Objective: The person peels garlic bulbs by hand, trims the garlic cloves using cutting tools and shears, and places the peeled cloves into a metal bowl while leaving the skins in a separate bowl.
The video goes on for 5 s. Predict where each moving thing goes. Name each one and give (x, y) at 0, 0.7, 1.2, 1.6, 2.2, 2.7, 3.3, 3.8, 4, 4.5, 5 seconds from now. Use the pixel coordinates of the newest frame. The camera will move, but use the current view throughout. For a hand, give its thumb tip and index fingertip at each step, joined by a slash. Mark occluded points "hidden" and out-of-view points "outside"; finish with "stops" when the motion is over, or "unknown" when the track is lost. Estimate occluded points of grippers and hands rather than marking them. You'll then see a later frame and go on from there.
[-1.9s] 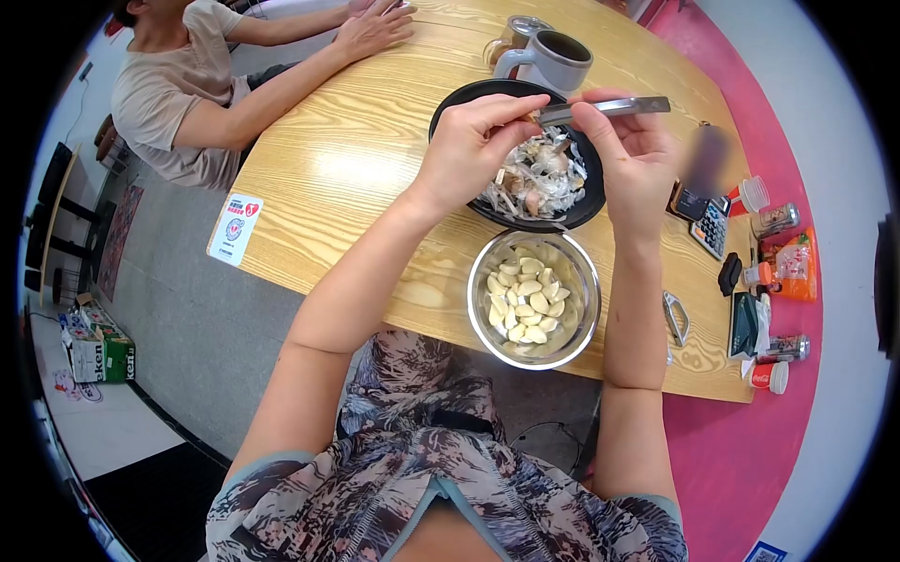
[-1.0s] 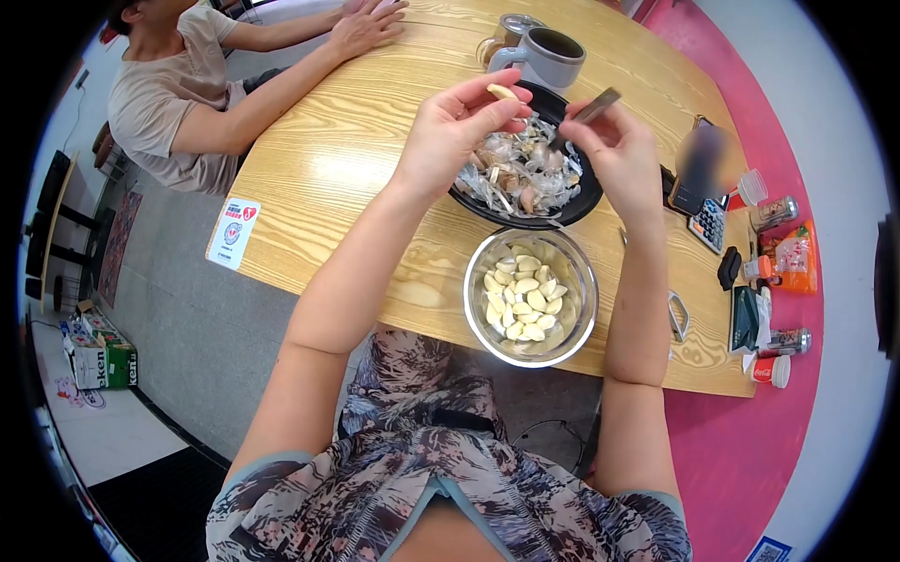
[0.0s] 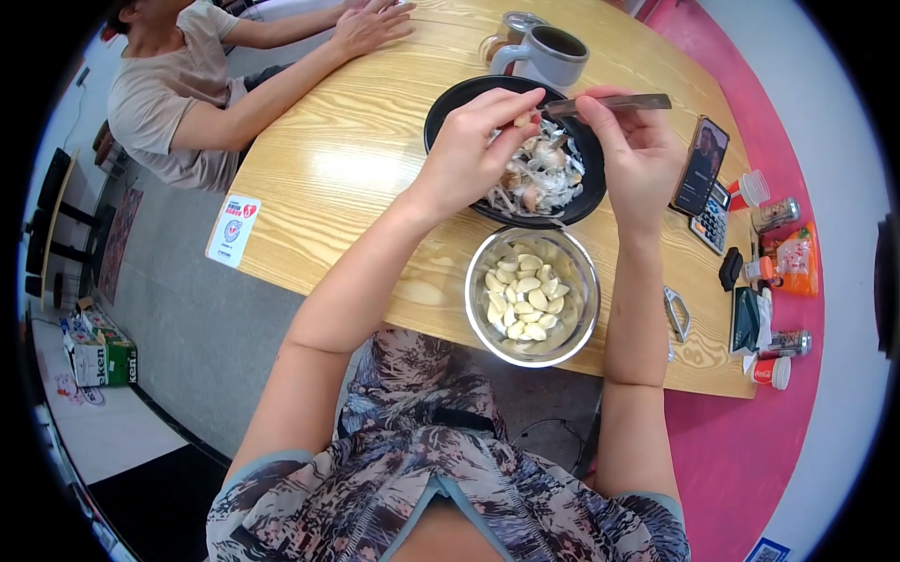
metal tweezers: (606, 104) (603, 101) (587, 107) (615, 103) (611, 102) (607, 102) (596, 107) (598, 105) (601, 102) (599, 105) (608, 105)
garlic clove: (523, 119) (515, 111) (519, 120) (523, 113) (522, 105) (526, 109) (517, 95) (516, 95) (527, 110) (528, 113) (506, 88)
left hand: (524, 129)/(549, 93) (521, 120)/(534, 93) (519, 126)/(545, 92) (525, 127)/(540, 93) (523, 117)/(532, 88) (527, 120)/(532, 101) (520, 104)/(531, 93) (520, 104)/(529, 92) (527, 121)/(536, 101) (529, 125)/(538, 106) (514, 96)/(522, 81)
right hand: (585, 103)/(589, 93) (577, 105)/(582, 89) (563, 110)/(568, 95) (597, 98)/(603, 91) (590, 101)/(597, 87) (580, 101)/(589, 90) (572, 107)/(579, 99) (578, 110)/(583, 104) (578, 103)/(584, 89) (578, 102)/(583, 92) (591, 99)/(595, 94)

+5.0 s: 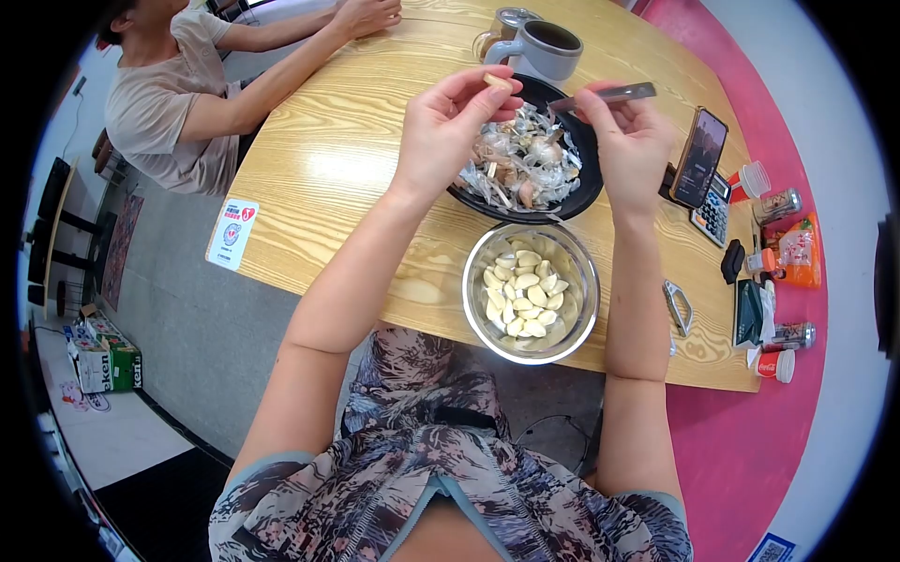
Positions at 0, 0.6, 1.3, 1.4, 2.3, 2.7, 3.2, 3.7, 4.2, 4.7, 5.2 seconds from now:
metal tweezers: (602, 97) (583, 99) (611, 95) (607, 95) (600, 95) (610, 96) (594, 96) (606, 94) stops
garlic clove: (498, 83) (513, 108) (511, 95) (510, 94) (516, 99) (519, 98) (514, 92) (506, 86) (516, 95) (510, 89) (520, 96)
left hand: (505, 91)/(513, 76) (517, 118)/(532, 93) (512, 104)/(523, 78) (511, 102)/(522, 79) (513, 113)/(522, 92) (522, 109)/(529, 89) (513, 100)/(520, 82) (496, 83)/(512, 80) (500, 92)/(520, 85) (492, 87)/(513, 80) (502, 96)/(524, 80)
right hand: (585, 91)/(589, 86) (558, 99)/(564, 85) (595, 89)/(598, 85) (594, 89)/(596, 87) (578, 90)/(585, 82) (588, 88)/(594, 82) (572, 92)/(580, 82) (584, 89)/(591, 81) stops

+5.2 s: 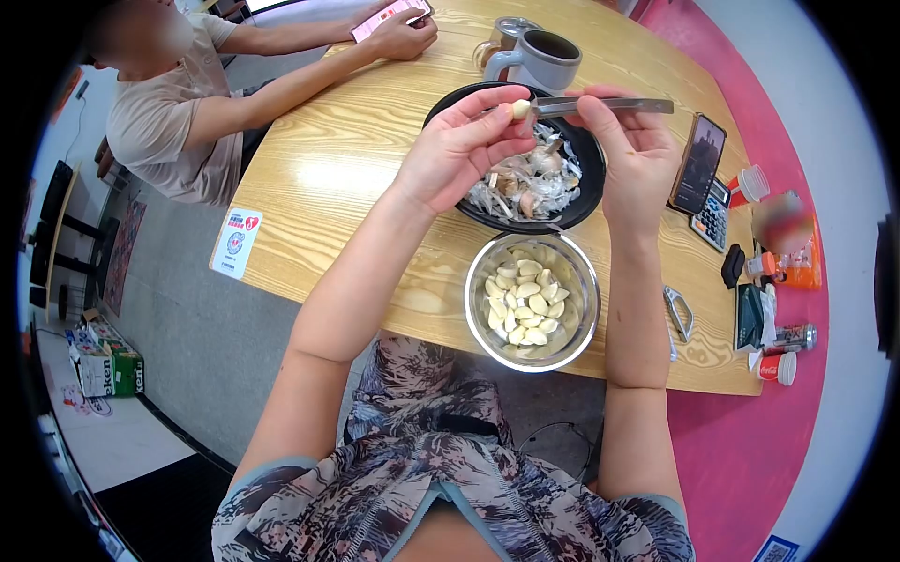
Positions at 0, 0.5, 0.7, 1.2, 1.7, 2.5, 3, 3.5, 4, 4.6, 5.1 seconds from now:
metal tweezers: (603, 105) (588, 118) (583, 122) (548, 156) (572, 145) (562, 150) (617, 106) (608, 106) (597, 115) (592, 117) (583, 125)
garlic clove: (519, 108) (511, 101) (499, 90) hidden hidden hidden hidden hidden hidden hidden hidden
garlic clove: hidden hidden hidden hidden hidden (529, 161) (535, 117) (537, 120) (534, 118) (523, 109) (499, 92)
left hand: (501, 108)/(523, 92) (491, 98)/(510, 95) (482, 92)/(501, 87) (533, 318)/(542, 303) (507, 177)/(504, 168) (526, 175)/(521, 166) (527, 112)/(531, 114) (526, 118)/(543, 113) (527, 120)/(538, 117) (512, 107)/(528, 103) (492, 91)/(508, 83)
right hand: (587, 100)/(590, 88) (568, 117)/(572, 102) (566, 131)/(566, 123) (549, 173)/(549, 164) (563, 157)/(562, 145) (558, 177)/(556, 167) (597, 109)/(601, 95) (589, 108)/(593, 93) (576, 117)/(578, 104) (569, 118)/(572, 108) (569, 131)/(571, 121)

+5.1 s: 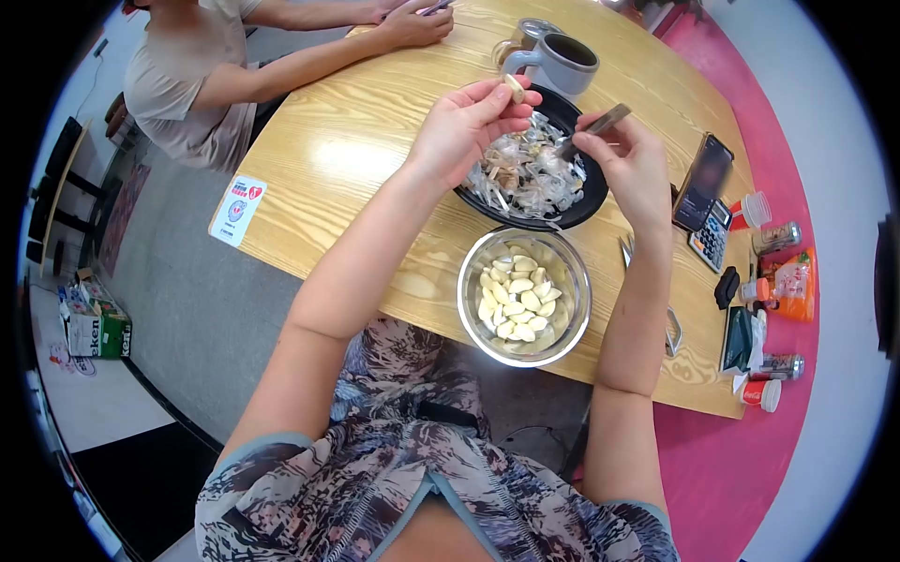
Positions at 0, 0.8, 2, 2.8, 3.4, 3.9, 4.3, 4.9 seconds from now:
metal tweezers: (593, 129) (618, 117) (616, 115) (619, 116) (634, 113) (626, 113) (609, 116) (617, 120)
garlic clove: (515, 89) (544, 120) (539, 118) (543, 124) (525, 99) (541, 113) stops
left hand: (508, 86)/(525, 81) (540, 126)/(557, 106) (543, 132)/(561, 101) (545, 135)/(568, 102) (522, 96)/(544, 80) (542, 121)/(539, 75) (537, 124)/(546, 75) (533, 121)/(550, 75)
right hand: (579, 133)/(582, 125) (597, 113)/(601, 102) (594, 112)/(601, 97) (602, 109)/(604, 103) (620, 108)/(623, 102) (603, 106)/(610, 95) (585, 110)/(592, 99) (606, 106)/(604, 101)

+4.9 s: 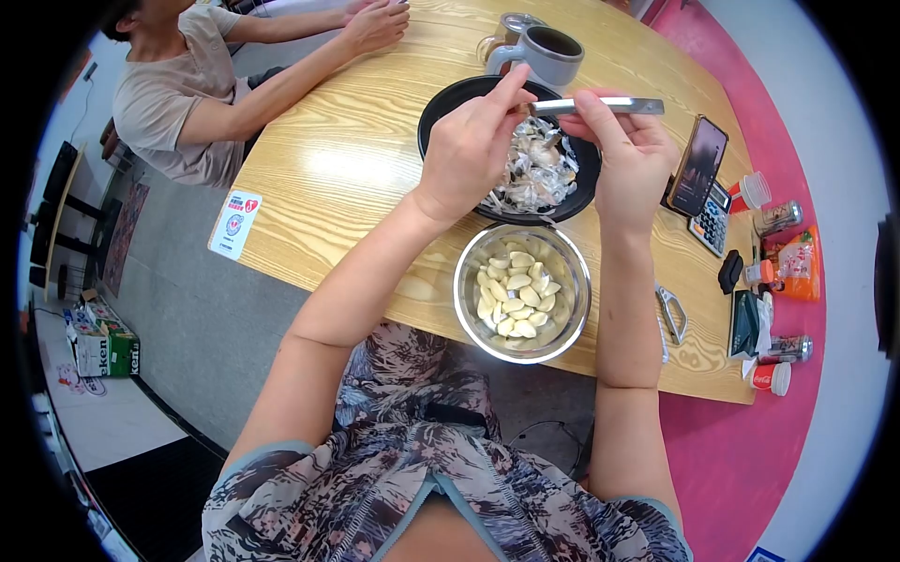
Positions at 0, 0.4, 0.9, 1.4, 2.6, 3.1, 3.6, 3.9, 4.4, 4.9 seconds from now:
metal tweezers: (596, 107) (600, 106) (605, 105) (612, 103) (584, 250) stops
steel kitchen shears: (660, 291) (660, 291) (660, 291) (660, 291) (647, 286) (637, 235) (593, 189) (591, 184) (600, 176) (590, 180)
garlic clove: (520, 108) (525, 107) (498, 80) (497, 82) (527, 113) (536, 118) (543, 123) (541, 119) (533, 116) (532, 119)
left hand: (516, 115)/(528, 67) (513, 112)/(519, 61) (488, 77)/(495, 62) (478, 79)/(491, 72) (516, 110)/(532, 96) (518, 116)/(537, 102) (519, 122)/(542, 105) (517, 118)/(536, 105) (519, 115)/(536, 103) (524, 120)/(535, 109)
right hand: (587, 94)/(586, 89) (596, 93)/(594, 89) (596, 99)/(595, 94) (605, 91)/(605, 93) (653, 332)/(666, 320) (601, 295)/(662, 265) (560, 257)/(627, 219) (571, 242)/(624, 227) (591, 227)/(633, 215) (589, 228)/(628, 217)

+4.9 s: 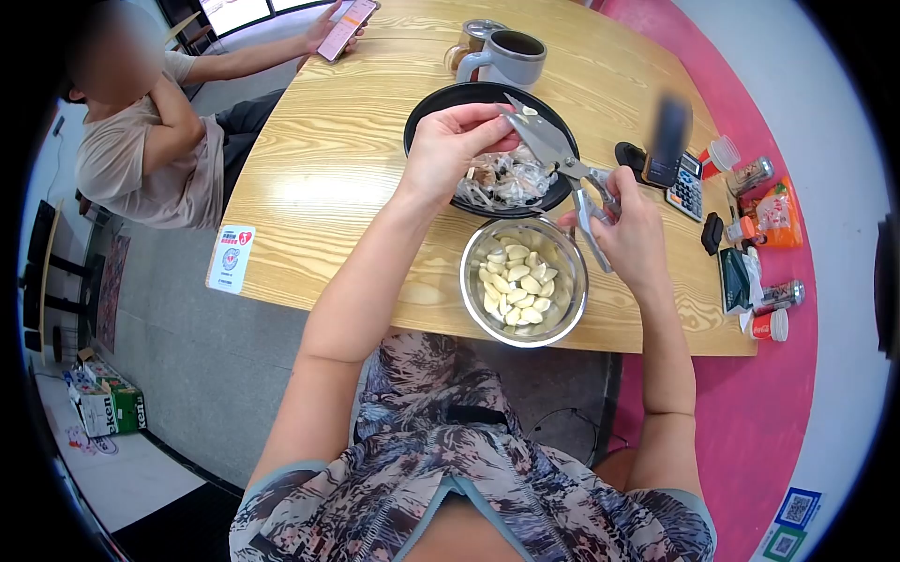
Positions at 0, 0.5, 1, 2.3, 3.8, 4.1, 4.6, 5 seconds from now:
metal tweezers: (572, 233) (572, 233) (572, 233) (610, 234) (586, 125) (580, 142) (561, 154) (557, 166)
steel kitchen shears: (572, 167) (597, 169) (623, 188) (639, 233) stops
garlic clove: (512, 119) (525, 179) hidden hidden hidden hidden hidden hidden
garlic clove: hidden hidden hidden (470, 131) (486, 130) (496, 132) (508, 141) (512, 142)
left hand: (506, 122)/(513, 110) (520, 181)/(525, 167) (537, 246)/(536, 229) (464, 133)/(464, 126) (485, 140)/(484, 130) (495, 140)/(503, 124) (504, 149)/(513, 135) (510, 151)/(515, 141)
right hand: (577, 211)/(611, 196) (601, 216)/(642, 202) (623, 237)/(664, 222) (612, 218)/(615, 223) (554, 141)/(554, 119) (544, 143)/(550, 125) (531, 151)/(537, 136) (531, 155)/(536, 146)

